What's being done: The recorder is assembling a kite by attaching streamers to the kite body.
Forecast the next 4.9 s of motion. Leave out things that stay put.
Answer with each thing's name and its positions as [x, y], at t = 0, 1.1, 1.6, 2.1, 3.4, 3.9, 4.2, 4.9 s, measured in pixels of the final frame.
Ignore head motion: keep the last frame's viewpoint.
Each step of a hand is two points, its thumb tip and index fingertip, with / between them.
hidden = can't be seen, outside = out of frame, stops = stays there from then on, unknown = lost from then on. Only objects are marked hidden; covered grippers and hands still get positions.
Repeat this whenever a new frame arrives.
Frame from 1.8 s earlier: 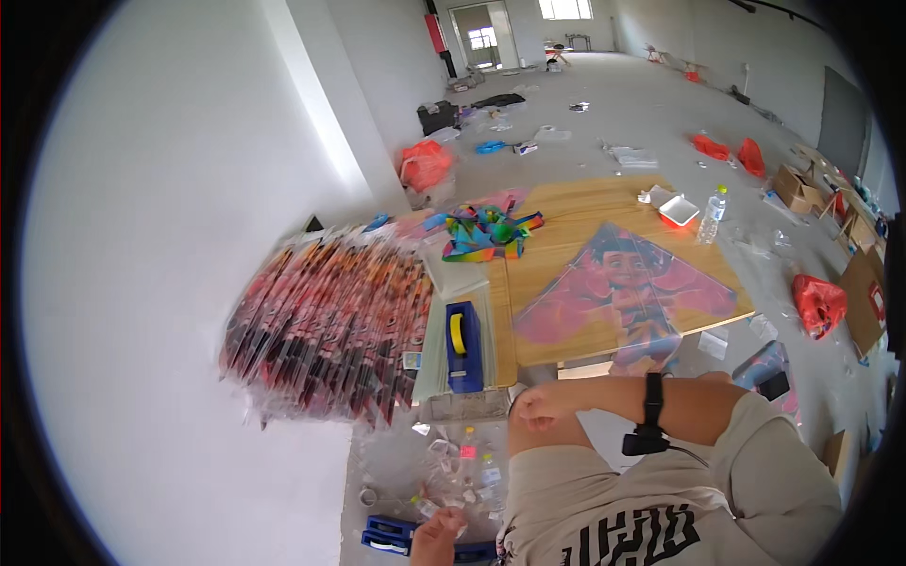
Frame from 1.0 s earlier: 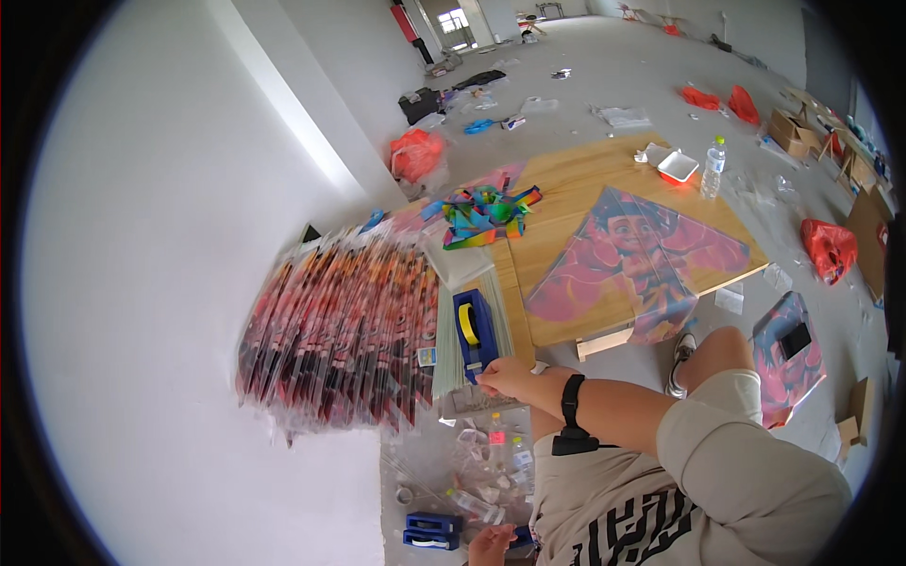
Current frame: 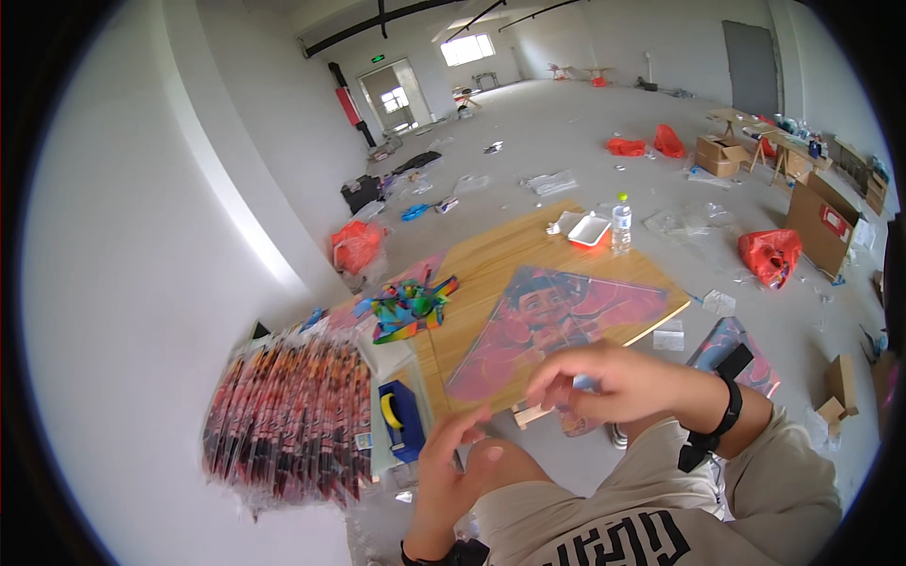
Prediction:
long strip of clear tape: hidden [530, 425] [526, 411] [556, 397] [634, 286] [624, 276] [619, 278] [608, 279]
left hand: [500, 448]/[484, 411] [500, 391]/[486, 383] [456, 380]/[442, 376] [464, 365]/[452, 358] [562, 260]/[556, 260] [556, 268]/[552, 269] [554, 270]/[551, 269] [546, 267]/[544, 269]
right hand: [567, 403]/[535, 393] [581, 463]/[569, 459] [598, 443]/[592, 438] [637, 419]/[632, 420] [697, 318]/[697, 320] [682, 295]/[682, 291] [675, 296]/[676, 294] [661, 288]/[664, 289]

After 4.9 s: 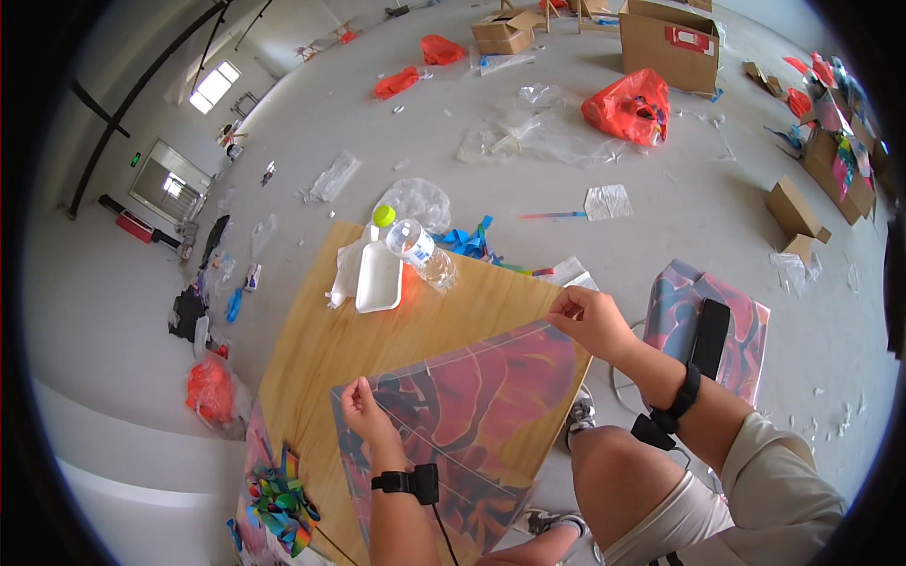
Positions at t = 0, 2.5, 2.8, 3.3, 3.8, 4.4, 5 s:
left hand: [361, 381]/[362, 381] [383, 377]/[362, 372] stops

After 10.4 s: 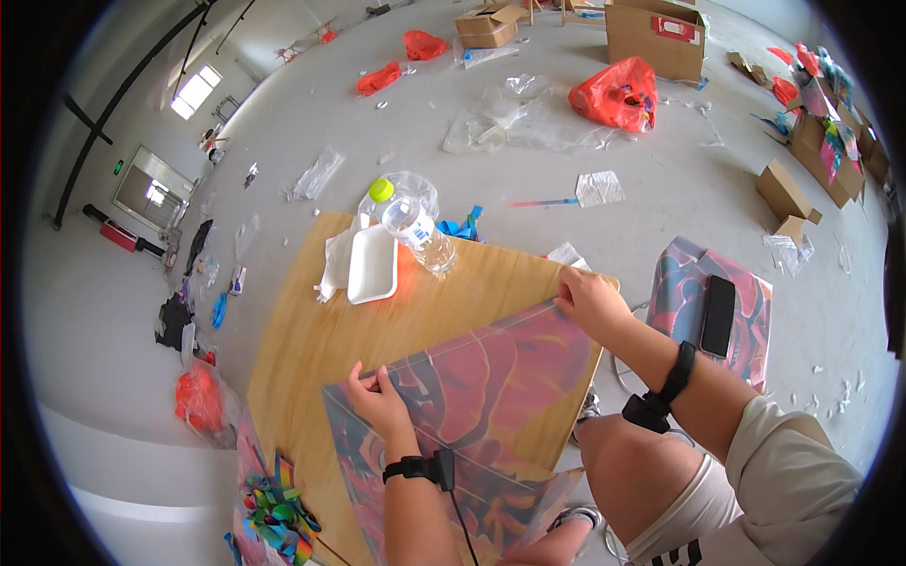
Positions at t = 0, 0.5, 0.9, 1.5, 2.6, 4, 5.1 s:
left hand: [381, 370]/[360, 365] [383, 370]/[363, 365] [383, 370]/[364, 364] [381, 373]/[368, 369] [425, 385]/[406, 362] [423, 387]/[404, 362] unknown
right hand: [562, 300]/[569, 292] [563, 302]/[571, 294] [563, 304]/[571, 294] [559, 308]/[566, 298] [539, 289]/[529, 279] [478, 370]/[446, 360] [587, 323]/[562, 310]

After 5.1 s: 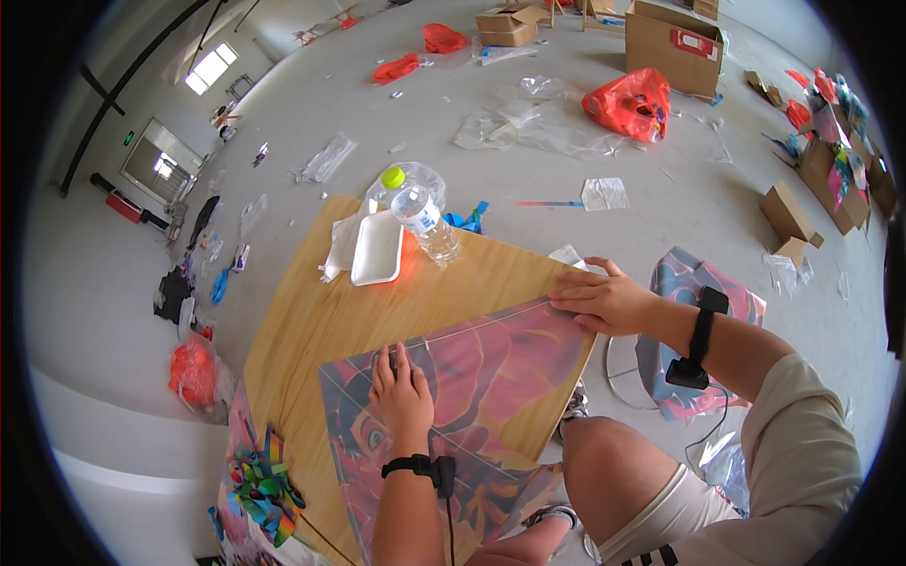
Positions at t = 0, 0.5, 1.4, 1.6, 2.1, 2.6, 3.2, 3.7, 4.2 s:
right hand: [580, 321]/[558, 307] [624, 360]/[608, 349] [611, 522]/[598, 520] [615, 522]/[605, 520] [619, 513]/[617, 507] [616, 514]/[614, 513] [616, 503]/[614, 504] outside outside

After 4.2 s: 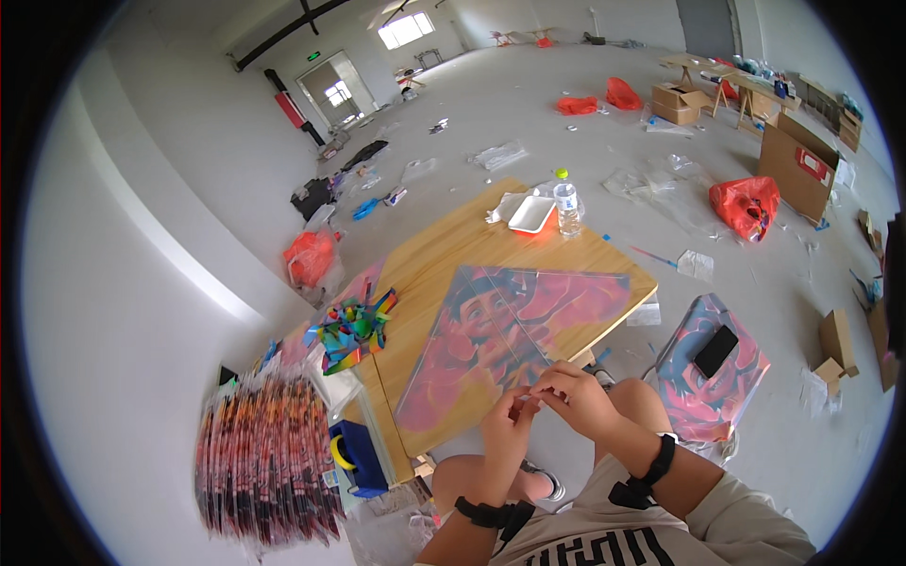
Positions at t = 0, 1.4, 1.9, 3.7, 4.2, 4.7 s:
short piece of clear tape: [529, 396] [535, 273] [533, 276] [540, 274] [535, 275] hidden
left hand: [534, 398]/[529, 391] [541, 283]/[525, 274] [537, 287]/[525, 279] [534, 292]/[537, 281] stops
right hand: [543, 396]/[539, 391] [549, 272]/[551, 267] [546, 275]/[547, 270] [547, 285]/[545, 277] [543, 286]/[540, 282] [542, 287]/[539, 283]

